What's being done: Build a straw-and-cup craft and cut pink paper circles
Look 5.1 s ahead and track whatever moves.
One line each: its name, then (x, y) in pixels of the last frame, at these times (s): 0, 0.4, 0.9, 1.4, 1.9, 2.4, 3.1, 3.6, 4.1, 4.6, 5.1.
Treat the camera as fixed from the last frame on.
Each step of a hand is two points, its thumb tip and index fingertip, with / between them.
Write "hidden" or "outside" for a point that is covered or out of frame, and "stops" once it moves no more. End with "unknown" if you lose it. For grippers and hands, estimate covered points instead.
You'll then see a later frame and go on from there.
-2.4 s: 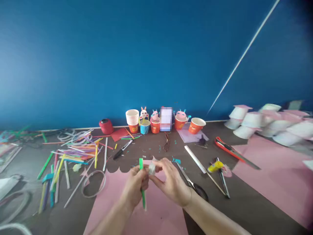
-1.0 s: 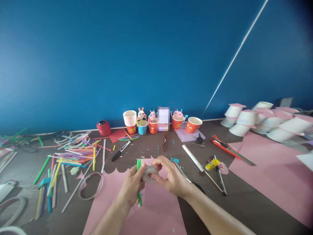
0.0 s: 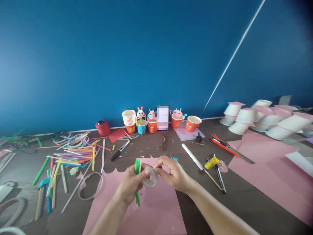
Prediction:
bundle of green and pale straws: (137, 182) (138, 183) (137, 182) (135, 181) (138, 180) (138, 181) (137, 180) (139, 181) (139, 182) (142, 187) (144, 191)
small clear tape roll: (150, 177) (150, 176) (148, 175) (144, 170) (163, 166) (159, 167) (158, 168) (158, 168) (159, 169) (158, 172) (159, 177)
left hand: (150, 169)/(150, 171) (149, 167)/(150, 170) (146, 166)/(148, 169) (142, 160)/(141, 167) (138, 158)/(147, 160) (136, 159)/(145, 158) (137, 161)/(145, 158) (141, 160)/(147, 161) (145, 163)/(149, 167) (150, 169)/(153, 173) (152, 173)/(156, 179)
right hand: (157, 168)/(157, 172) (158, 168)/(159, 173) (158, 169)/(159, 175) (160, 168)/(158, 172) (166, 155)/(163, 159) (163, 155)/(162, 160) (162, 156)/(161, 161) (161, 157)/(161, 162) (161, 158)/(161, 163) (159, 160)/(159, 165) (157, 165)/(158, 171)

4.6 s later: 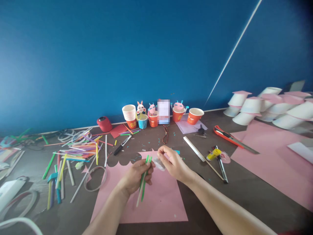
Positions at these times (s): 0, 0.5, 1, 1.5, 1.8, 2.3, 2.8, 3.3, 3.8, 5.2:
bundle of green and pale straws: (144, 179) (145, 182) (140, 180) (140, 181) (141, 181) (141, 180) (141, 181) (141, 177) (141, 175) (144, 168)
small clear tape roll: (159, 164) (160, 169) (161, 168) (159, 173) (158, 173) (158, 173) (157, 168) stops
left hand: (151, 162)/(154, 165) (153, 166)/(158, 171) (149, 162)/(153, 168) (148, 163)/(154, 168) (148, 162)/(153, 167) (148, 163)/(152, 168) (151, 164)/(153, 171) stops
right hand: (160, 153)/(160, 158) (157, 157)/(159, 164) (159, 157)/(160, 161) (157, 161)/(159, 167) (157, 164)/(158, 169) (155, 167)/(157, 171) (156, 159)/(157, 165) (157, 158)/(158, 165) (158, 157)/(158, 162) (157, 155)/(158, 161)

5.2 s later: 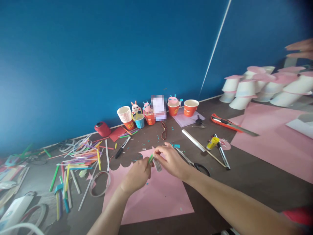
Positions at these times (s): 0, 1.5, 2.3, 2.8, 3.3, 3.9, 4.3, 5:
right hand: (155, 153)/(156, 159) (156, 153)/(155, 156) (156, 150)/(154, 148) (157, 154)/(154, 147) (154, 158)/(151, 154) (152, 160)/(153, 162) (153, 160)/(155, 165) (154, 157)/(154, 160)

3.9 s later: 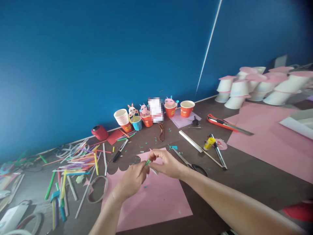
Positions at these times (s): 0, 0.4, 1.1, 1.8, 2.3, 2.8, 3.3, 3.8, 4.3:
bundle of green and pale straws: (143, 168) (144, 170) (143, 171) (139, 178) (142, 172) (141, 169) (141, 170) (146, 173) (147, 176)
small clear tape roll: (155, 170) (155, 172) (156, 168) (155, 169) (155, 168) (152, 166) (153, 167) (148, 161) (148, 160)
left hand: (147, 166)/(148, 174) (150, 166)/(148, 176) (149, 164)/(150, 168) (150, 164)/(150, 170) (150, 164)/(150, 172) (147, 164)/(147, 172) (148, 165)/(148, 172) (153, 170)/(151, 178) (154, 173)/(152, 182)
right hand: (149, 163)/(150, 165) (150, 164)/(152, 168) (151, 160)/(151, 163) (150, 160)/(149, 162) (151, 160)/(150, 162) (152, 151)/(152, 158) (149, 155)/(158, 166) (151, 159)/(159, 164) (150, 161)/(156, 167)

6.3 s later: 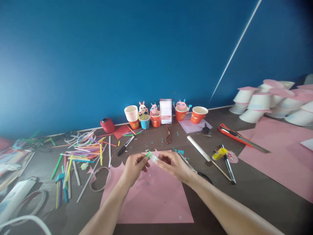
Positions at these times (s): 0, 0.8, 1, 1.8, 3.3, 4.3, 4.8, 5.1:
bundle of green and pale straws: (143, 161) (145, 164) (146, 164) (144, 172) (142, 173) (147, 177) (149, 178) (150, 175)
small clear tape roll: (154, 159) (160, 160) (161, 162) (153, 161) (147, 165) (158, 173) (161, 173) (162, 170)
left hand: (149, 157)/(149, 163) (152, 158)/(151, 166) (152, 159)/(152, 167) (152, 158)/(153, 156) (147, 155)/(150, 160) (153, 160)/(157, 166) (158, 172)/(160, 173) (157, 171)/(159, 169)

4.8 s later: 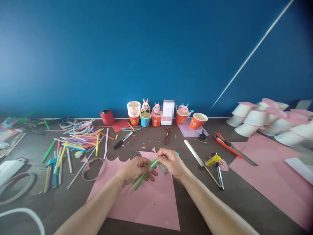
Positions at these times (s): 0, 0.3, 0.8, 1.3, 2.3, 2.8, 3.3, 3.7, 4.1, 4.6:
bundle of green and pale straws: (145, 174) (146, 171) (143, 173) (138, 168) (140, 176) (143, 178) (144, 178) (143, 173) (141, 177) (148, 182)
small clear tape roll: (163, 168) (166, 165) (166, 163) (167, 148) (176, 146) (177, 141) (174, 142) (178, 143) stops
black-handled scissors: hidden hidden hidden (187, 169) (157, 184) (153, 179) (152, 170) (153, 167) (189, 171) (196, 173)
left hand: (155, 169)/(155, 170) (153, 167)/(155, 167) (152, 160)/(150, 163) (147, 153)/(146, 154) (144, 155)/(144, 155) (144, 155)/(144, 157) (145, 155)/(146, 158) (143, 154)/(143, 156) (140, 156)/(138, 157) (148, 161)/(147, 163)
right hand: (155, 156)/(159, 162) (157, 153)/(157, 162) (161, 147)/(158, 151) (190, 179)/(193, 177) (159, 187)/(156, 202) (155, 181)/(151, 194) (152, 171)/(150, 183) (152, 169)/(151, 180) (189, 180)/(194, 182) (172, 164)/(166, 164)

